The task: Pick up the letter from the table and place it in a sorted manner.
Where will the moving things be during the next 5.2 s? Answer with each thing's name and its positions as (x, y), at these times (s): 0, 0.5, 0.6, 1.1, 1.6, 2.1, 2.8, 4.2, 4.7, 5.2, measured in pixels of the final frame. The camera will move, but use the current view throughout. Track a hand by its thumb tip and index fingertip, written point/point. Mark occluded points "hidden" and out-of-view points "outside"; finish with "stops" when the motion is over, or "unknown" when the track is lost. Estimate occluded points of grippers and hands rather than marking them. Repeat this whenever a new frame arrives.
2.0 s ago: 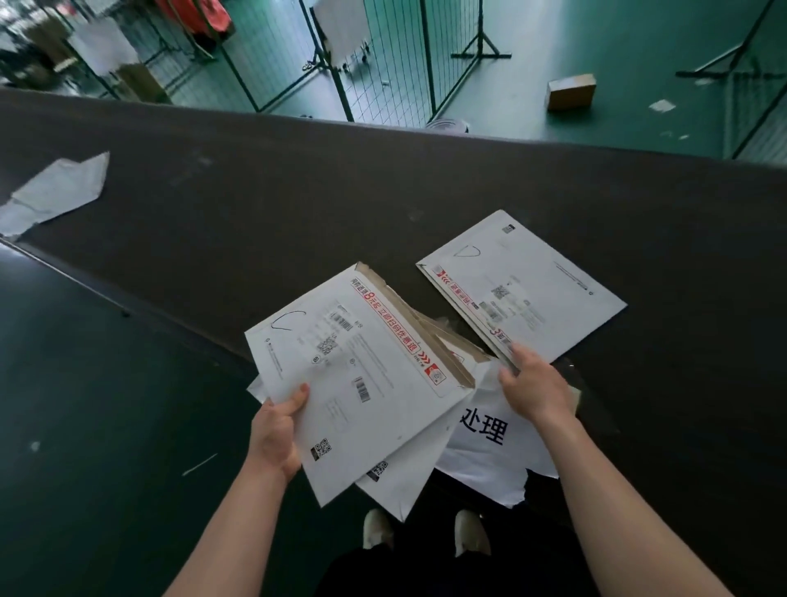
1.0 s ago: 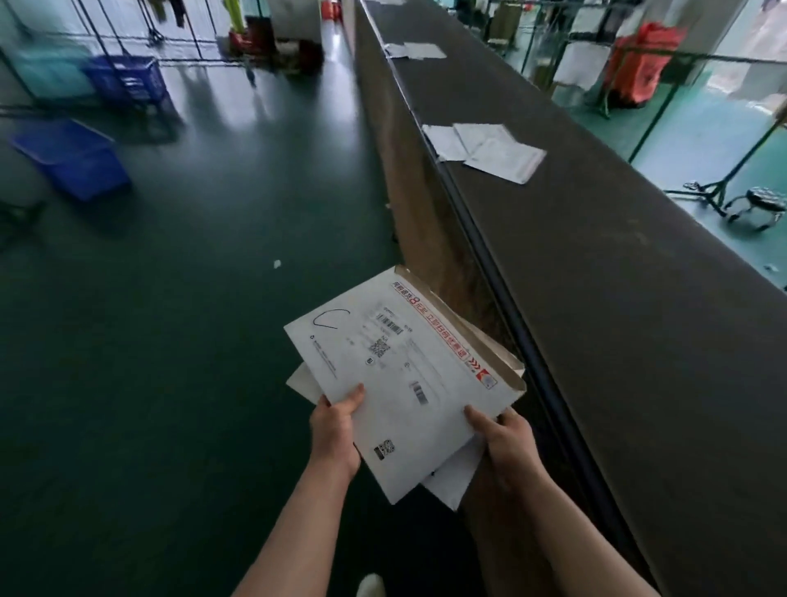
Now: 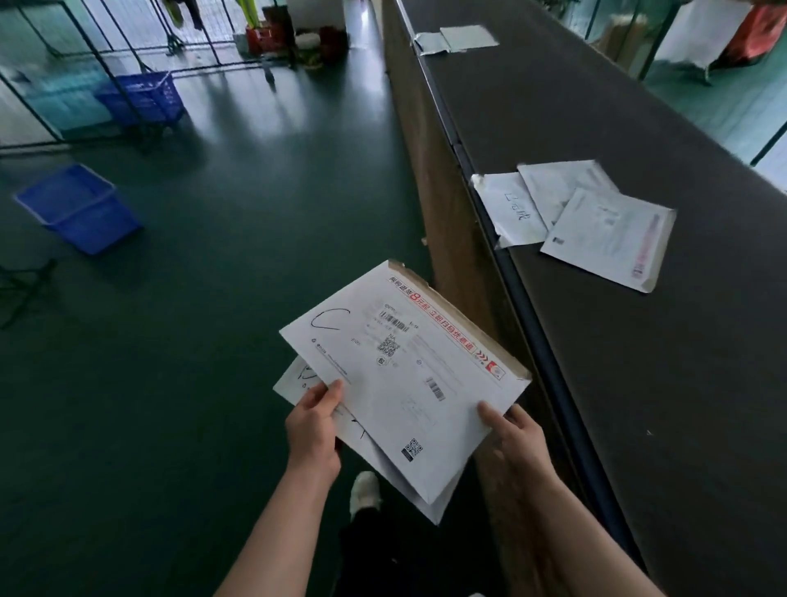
white envelope marked C: (408, 372) (475, 244) (508, 233) (605, 168) (599, 189) stops
signed white envelope marked B: (350, 425) (372, 220) (391, 201) (458, 150) (454, 114) (381, 57) (360, 26) outside outside outside
left hand: (345, 387)/(344, 381) (374, 220)/(369, 208) (385, 210)/(381, 196) (435, 151)/(438, 138) (436, 115)/(434, 106) (359, 75)/(346, 69) (324, 48)/(322, 44) (417, 1)/(420, 3) (444, 0)/(448, 4) (431, 18)/(445, 19)
right hand: (475, 406)/(482, 397) (482, 251)/(493, 249) (505, 238)/(517, 238) (597, 163)/(605, 167) (514, 139)/(507, 146) (411, 74)/(413, 75) (384, 36)/(387, 46) (443, 13)/(448, 13) (463, 3)/(472, 7) (421, 26)/(428, 28)

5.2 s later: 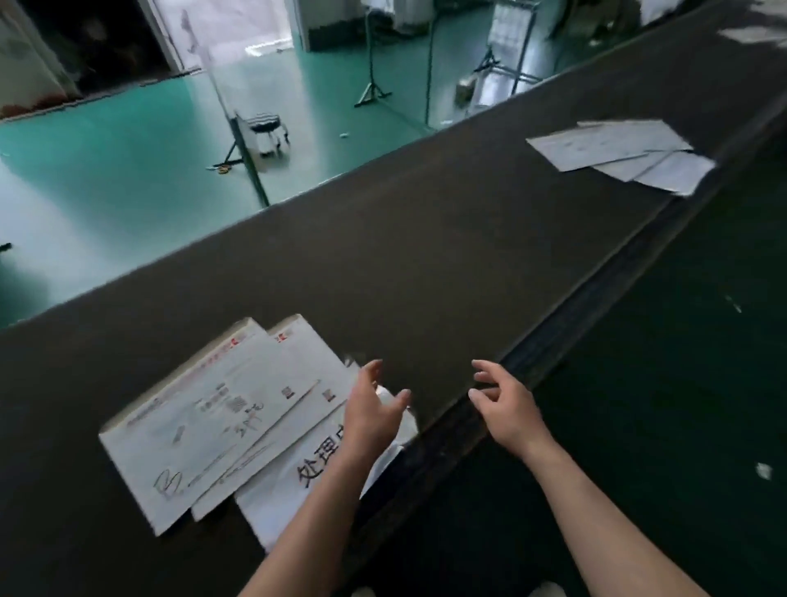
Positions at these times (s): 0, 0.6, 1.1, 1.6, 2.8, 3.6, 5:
left hand: (409, 392)/(382, 364) outside outside outside outside outside outside
right hand: (471, 390)/(472, 364) outside outside outside outside outside outside

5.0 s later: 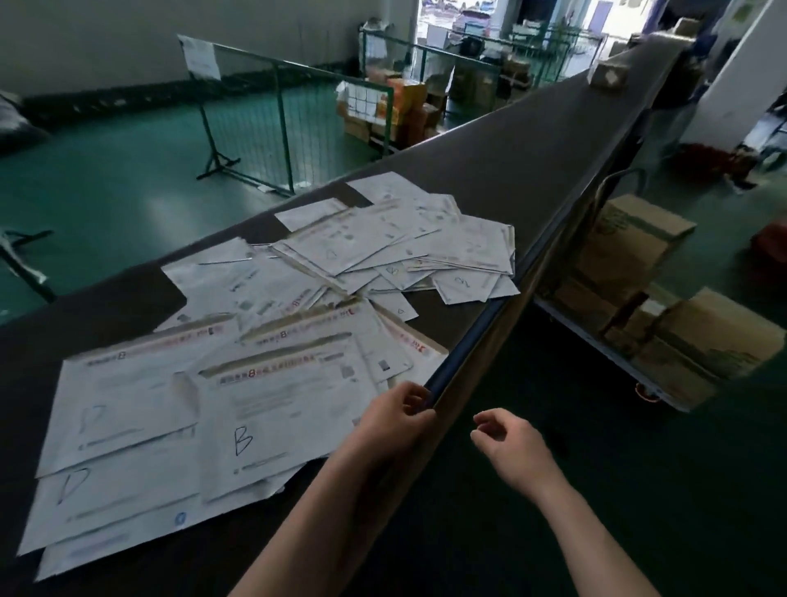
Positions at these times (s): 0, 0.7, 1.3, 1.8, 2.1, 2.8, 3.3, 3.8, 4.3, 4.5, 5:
white envelope marked B: (283, 412) (295, 408) (299, 406) (334, 300) (347, 309) (343, 347) (348, 345) (344, 332) outside outside hidden
white envelope marked D, torn strip: (357, 234) (357, 234) (357, 234) (357, 234) (357, 234) (357, 225) (360, 220) (376, 217) (282, 449) outside outside
left hand: (435, 411)/(432, 391) (357, 404)/(307, 393) (369, 404)/(316, 377) (335, 367)/(310, 384) (356, 324)/(358, 329) (364, 337)/(358, 345) (365, 335)/(362, 334) (371, 321)/(370, 327) (318, 526)/(302, 531) outside outside
right hand: (468, 431)/(470, 417) (362, 356)/(355, 341) (354, 353)/(350, 354) (378, 308)/(373, 297) (394, 310)/(384, 304) (392, 230)/(400, 226) (391, 234)/(398, 235) (405, 255)/(401, 245) (368, 427)/(353, 419) (307, 571)/(288, 568) outside

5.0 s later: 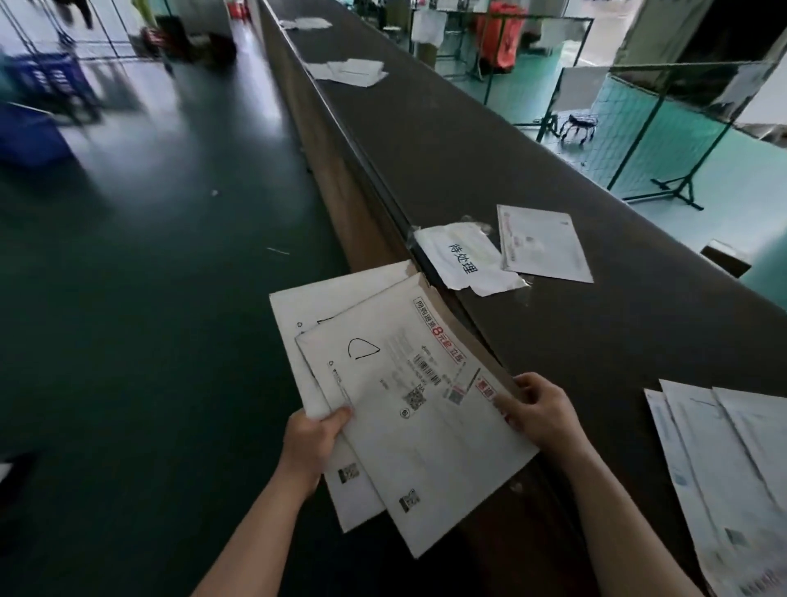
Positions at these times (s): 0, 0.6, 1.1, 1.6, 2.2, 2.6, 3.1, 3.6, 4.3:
white envelope marked B: (314, 320) (375, 187) (408, 152) (393, 125) (351, 113) (273, 97) (234, 64) (241, 33) outside
white envelope marked D, torn strip: (416, 406) (427, 237) (483, 199) (522, 203) (496, 222) stops
left hand: (351, 412)/(351, 398) (389, 251)/(387, 248) (403, 183)/(404, 185) (382, 156)/(384, 158) (336, 145)/(339, 146) (251, 138)/(252, 136) (225, 112)/(222, 109) (216, 72)/(215, 72) (191, 29)/(190, 28)
right hand: (493, 394)/(503, 384) (466, 251)/(469, 254) (486, 213)/(490, 211) (472, 198)/(474, 206) (383, 175)/(380, 180) (315, 143)/(314, 143) (276, 109)/(277, 109) (275, 60)/(278, 62) (245, 23)/(246, 24)

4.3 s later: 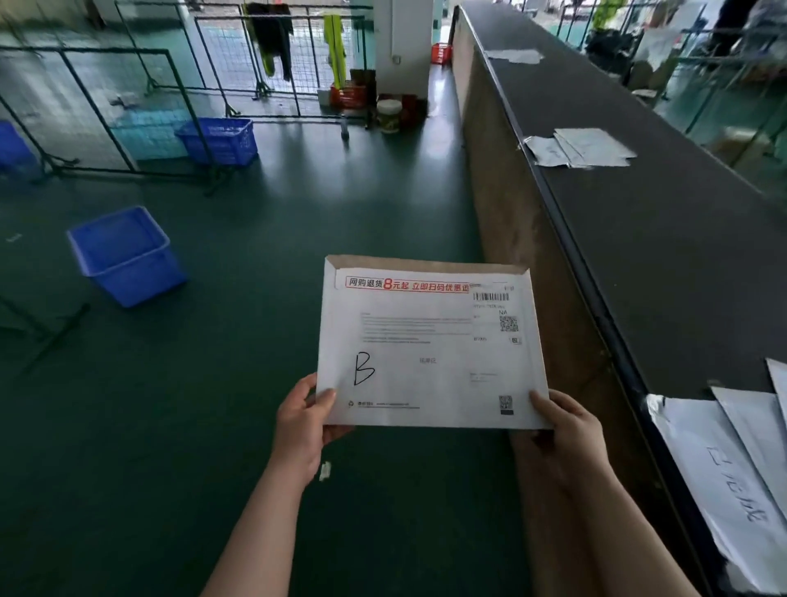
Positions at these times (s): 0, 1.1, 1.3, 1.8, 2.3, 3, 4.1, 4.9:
white envelope marked B: (430, 345) (461, 107) (488, 94) (577, 79) (602, 93) (593, 104) hidden hidden
left hand: (333, 391)/(335, 377) (416, 141)/(419, 138) (444, 127)/(445, 125) (507, 114)/(509, 113) (553, 128)/(557, 128) (552, 166)/(561, 172) (467, 432)/(469, 450) unknown
right hand: (532, 391)/(528, 391) (493, 163)/(492, 165) (514, 154)/(512, 156) (586, 140)/(584, 142) (599, 147)/(597, 157) (535, 179)/(536, 181) (415, 432)/(423, 429) unknown

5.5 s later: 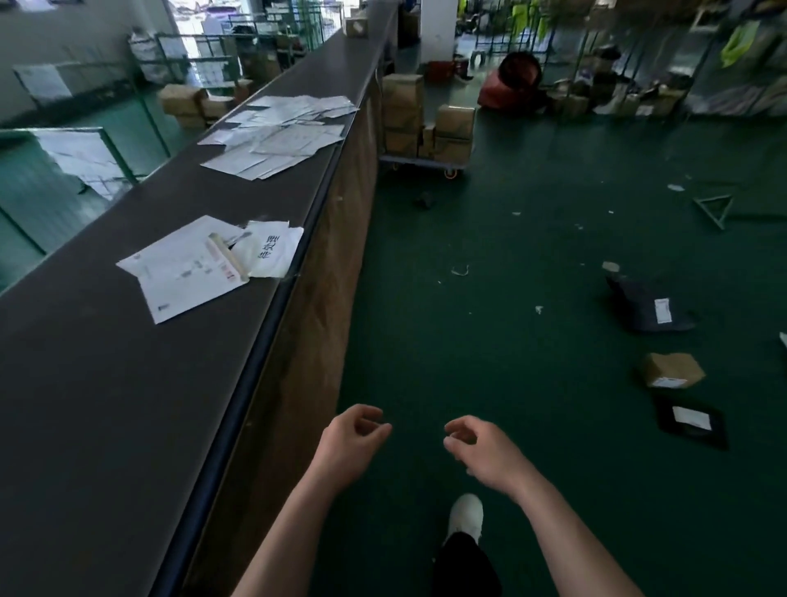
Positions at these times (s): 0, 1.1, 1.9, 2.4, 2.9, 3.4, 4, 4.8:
signed white envelope marked C: hidden (295, 138) (295, 138) (295, 138) (302, 139) (313, 137) (302, 118) (301, 114)
left hand: (390, 426)/(383, 416) (369, 148)/(367, 150) (347, 119)/(346, 120) (324, 106)/(321, 109) (328, 127)/(318, 132) (337, 125)/(330, 129) (317, 110)/(314, 112) (318, 98)/(313, 99)
right hand: (445, 438)/(443, 429) (399, 160)/(397, 161) (366, 114)/(364, 117) (343, 107)/(342, 109) (332, 123)/(330, 129) (335, 123)/(333, 124) (329, 103)/(326, 104) (305, 98)/(308, 102)

